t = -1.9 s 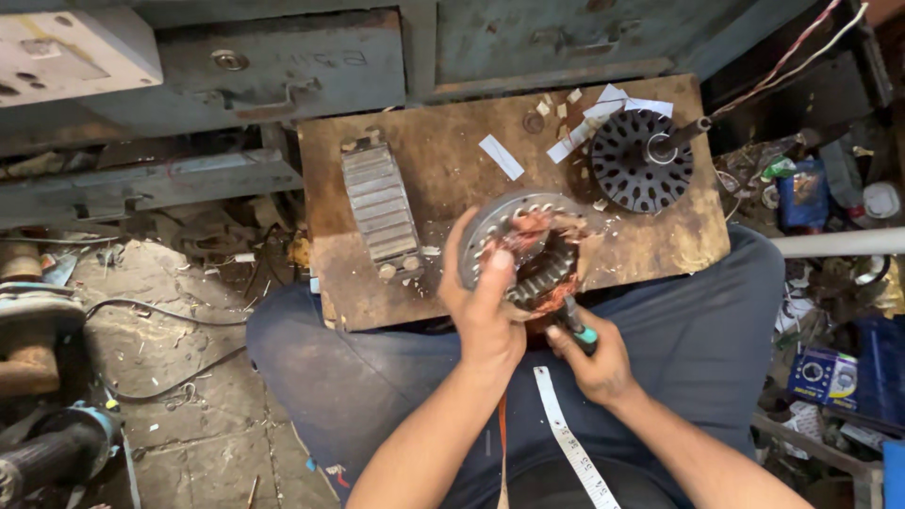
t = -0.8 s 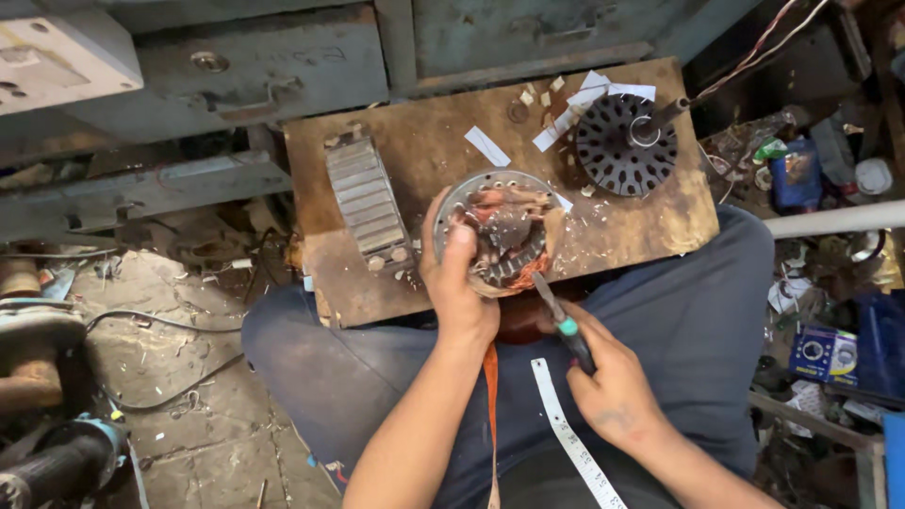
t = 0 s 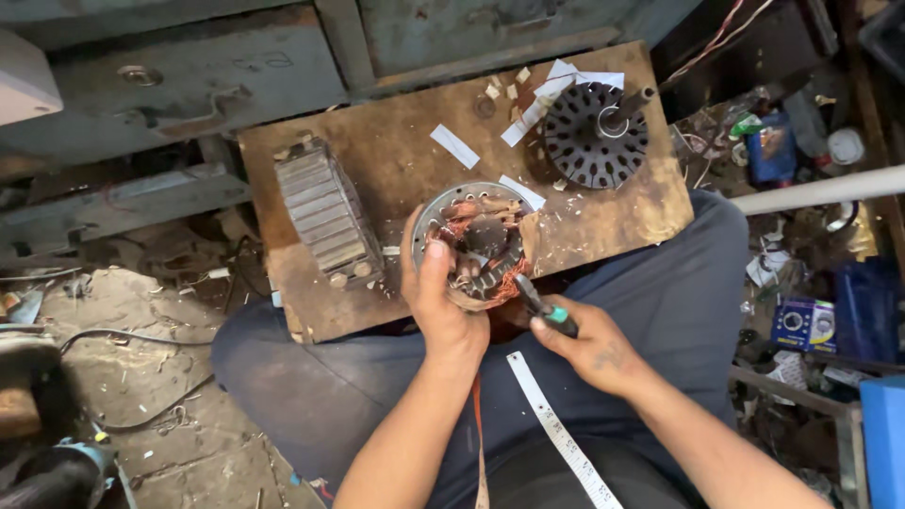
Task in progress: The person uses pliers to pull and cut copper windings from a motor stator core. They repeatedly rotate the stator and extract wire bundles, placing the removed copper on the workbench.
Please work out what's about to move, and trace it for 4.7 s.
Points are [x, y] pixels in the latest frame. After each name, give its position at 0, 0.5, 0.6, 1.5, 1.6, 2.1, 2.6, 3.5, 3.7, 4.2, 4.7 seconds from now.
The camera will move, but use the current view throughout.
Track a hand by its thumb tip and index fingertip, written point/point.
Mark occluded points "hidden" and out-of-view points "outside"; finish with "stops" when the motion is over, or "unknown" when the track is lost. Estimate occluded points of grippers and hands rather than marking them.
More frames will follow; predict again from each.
round stator with copper windings: [474, 245] [474, 240] [475, 237] [486, 245] [481, 247] [469, 237] [477, 242] [485, 239] [485, 242] [495, 254] [492, 249]
cutting pliers with green and red handles: [552, 311] [540, 300] [539, 298] [542, 415] [533, 373] [562, 326] [557, 322] [558, 377] [553, 350] [573, 325] [560, 321]
left hand: [438, 246]/[433, 202] [450, 232]/[433, 206] [455, 229]/[434, 204] [447, 241]/[450, 208] [436, 238]/[445, 199] [443, 253]/[415, 202] [469, 263]/[434, 205] [471, 244]/[443, 199] [467, 264]/[438, 205] [491, 304]/[449, 236] [471, 292]/[435, 224]
right hand: [535, 326]/[534, 321] [516, 316]/[527, 332] [513, 314]/[523, 328] [524, 414]/[517, 390] [529, 389]/[530, 351] [578, 356]/[553, 315] [574, 362]/[548, 337] [564, 390]/[552, 373] [581, 368]/[560, 336] [592, 359]/[565, 305] [571, 354]/[543, 318]

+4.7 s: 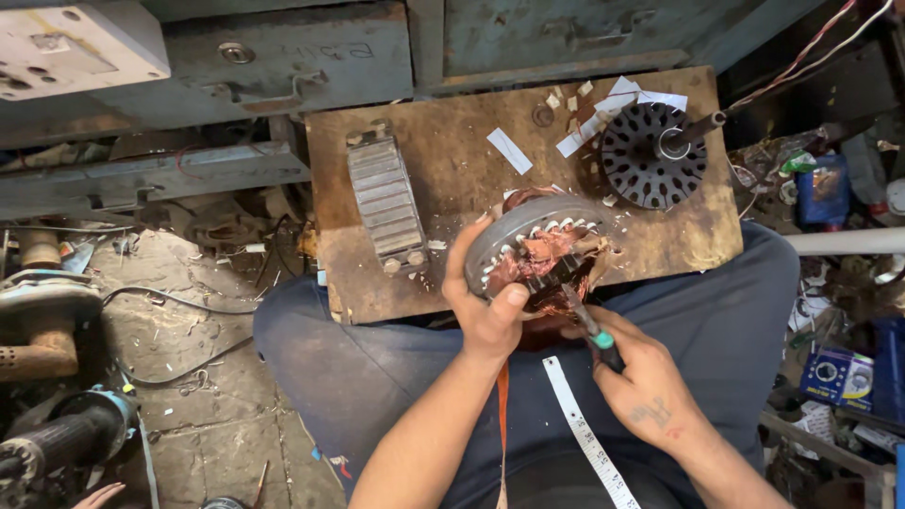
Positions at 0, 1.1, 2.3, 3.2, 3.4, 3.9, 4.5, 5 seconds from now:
round stator with copper windings: [542, 252] [550, 266] [560, 254] [539, 254] [543, 255] [543, 255] [563, 230] [527, 235]
cutting pliers with green and red handles: [595, 332] [601, 351] [608, 381] [608, 349] [606, 350] [669, 349] [665, 239] [637, 276]
left hand: [518, 290]/[486, 221] [509, 264]/[510, 212] [517, 252]/[518, 207] [496, 283]/[482, 214] [506, 288]/[490, 217] [522, 269]/[500, 212] [488, 263]/[532, 230] [450, 244]/[490, 226]
right hand: [603, 366]/[578, 327] [599, 378]/[589, 378] [606, 395]/[580, 376] [623, 379]/[608, 327] [609, 385]/[585, 338] [634, 375]/[618, 335] [617, 257]/[625, 216] [629, 300]/[626, 275]

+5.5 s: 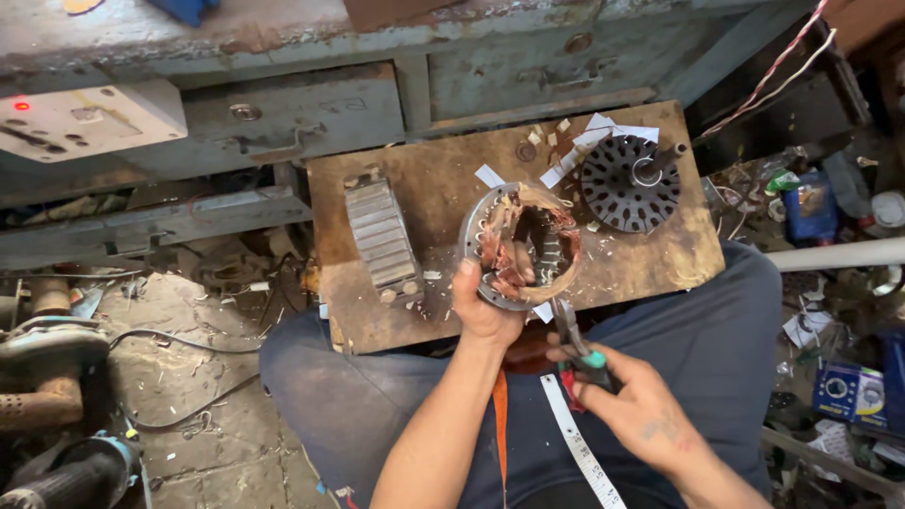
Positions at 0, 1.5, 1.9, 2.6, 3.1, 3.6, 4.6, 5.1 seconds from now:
round stator with copper windings: [520, 246] [520, 266] [529, 255] [550, 274] [526, 263] [525, 263] [529, 271] [525, 274]
cutting pliers with green and red handles: [581, 355] [575, 364] [596, 336] [609, 338] [604, 345] [598, 347] [585, 336] [584, 343]
left hand: [466, 265]/[503, 234] [482, 299]/[501, 247] [461, 250]/[501, 241] [478, 275]/[520, 255] [449, 263]/[496, 239] [460, 271]/[479, 239] [457, 275]/[503, 248] [452, 269]/[498, 248]
right hand: [578, 390]/[553, 356] [579, 394]/[561, 378] [608, 353]/[613, 328] [586, 333]/[598, 320] [623, 371]/[628, 340] [617, 387]/[589, 329] [563, 332]/[571, 313] [572, 343]/[576, 323]

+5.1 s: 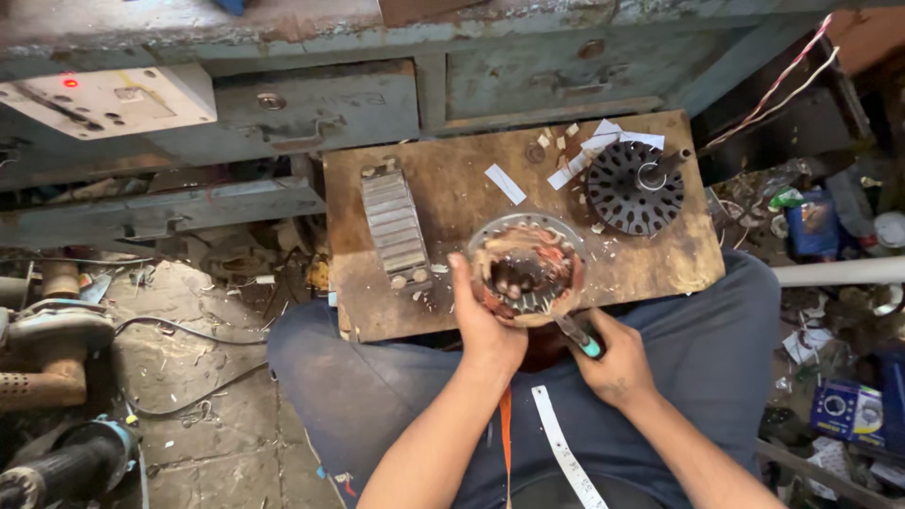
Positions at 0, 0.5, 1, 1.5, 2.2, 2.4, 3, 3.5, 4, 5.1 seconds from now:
round stator with copper windings: [526, 270] [532, 264] [548, 265] [546, 268] [534, 275] [538, 274] [538, 256] [548, 267] [550, 266] [554, 278]
cutting pliers with green and red handles: [583, 339] [592, 351] [590, 347] [592, 347] [583, 348] [579, 361] [610, 344] [604, 344] [608, 341] [594, 348]
left hand: [454, 263]/[500, 243] [458, 259]/[498, 245] [505, 292]/[507, 251] [488, 284]/[505, 247] [455, 262]/[502, 261] [464, 268]/[507, 265] [468, 262]/[504, 235] [526, 308]/[507, 264] [514, 292]/[507, 260] [494, 288]/[517, 253]
right hand: [571, 340]/[575, 320] [608, 380]/[587, 331] [602, 380]/[581, 351] [571, 353]/[582, 343] [565, 337]/[574, 329] [549, 360]/[550, 367] [608, 362]/[615, 347] [607, 382]/[594, 334] [607, 361]/[604, 314] [558, 352]/[557, 343]

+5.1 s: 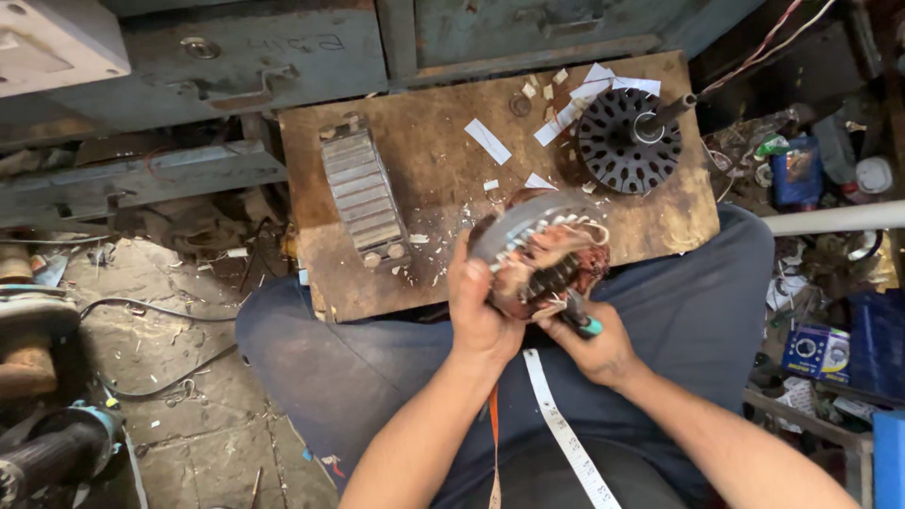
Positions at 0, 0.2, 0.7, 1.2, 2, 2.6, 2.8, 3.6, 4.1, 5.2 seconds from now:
round stator with copper windings: [539, 253] [528, 246] [529, 242] [513, 243] [516, 250] [521, 245] [532, 247] [521, 218] [515, 215] [534, 254]
cutting pliers with green and red handles: [583, 320] [576, 323] [570, 361] [596, 328] [588, 330] [592, 321] [595, 324] [580, 333] [548, 415] [557, 399]
left hand: [472, 268]/[498, 225] [450, 246]/[494, 243] [459, 257]/[476, 208] [466, 286]/[468, 239] [455, 284]/[477, 240] [445, 252]/[485, 238] [465, 255]/[505, 228] [439, 228]/[489, 195] [439, 243]/[482, 212] [450, 230]/[504, 232]
right hand: [546, 325]/[544, 315] [546, 345]/[554, 348] [567, 378]/[569, 332] [623, 373]/[591, 312] [603, 366]/[581, 303] [619, 361]/[587, 331] [602, 350]/[585, 345] [607, 355]/[589, 330] [592, 448]/[569, 418] [613, 296]/[610, 320]

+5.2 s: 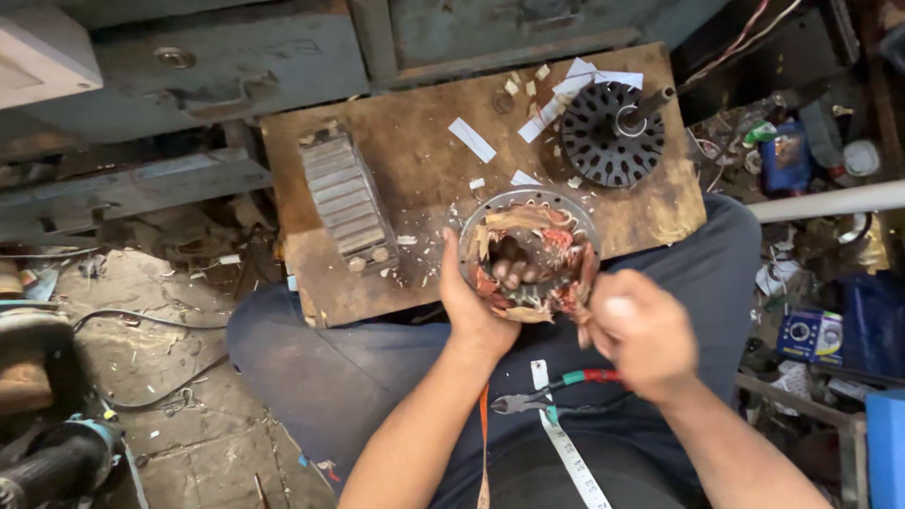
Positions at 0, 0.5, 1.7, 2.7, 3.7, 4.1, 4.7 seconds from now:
round stator with copper windings: [529, 253] [521, 254] [543, 232] [515, 227] [523, 230] [519, 232] [528, 234]
cutting pliers with green and red handles: [552, 396] [552, 396] [552, 396] [546, 404] [692, 358] stops
left hand: [444, 229]/[498, 231] [440, 235]/[488, 241] [610, 336]/[549, 225] [577, 264]/[543, 245] [574, 233]/[546, 240] [555, 230]/[540, 231] [587, 271]/[545, 210]
right hand: [607, 295]/[604, 319] [584, 300]/[597, 280] [560, 268]/[597, 212] [580, 425]/[577, 395] [710, 364]/[695, 343] stops

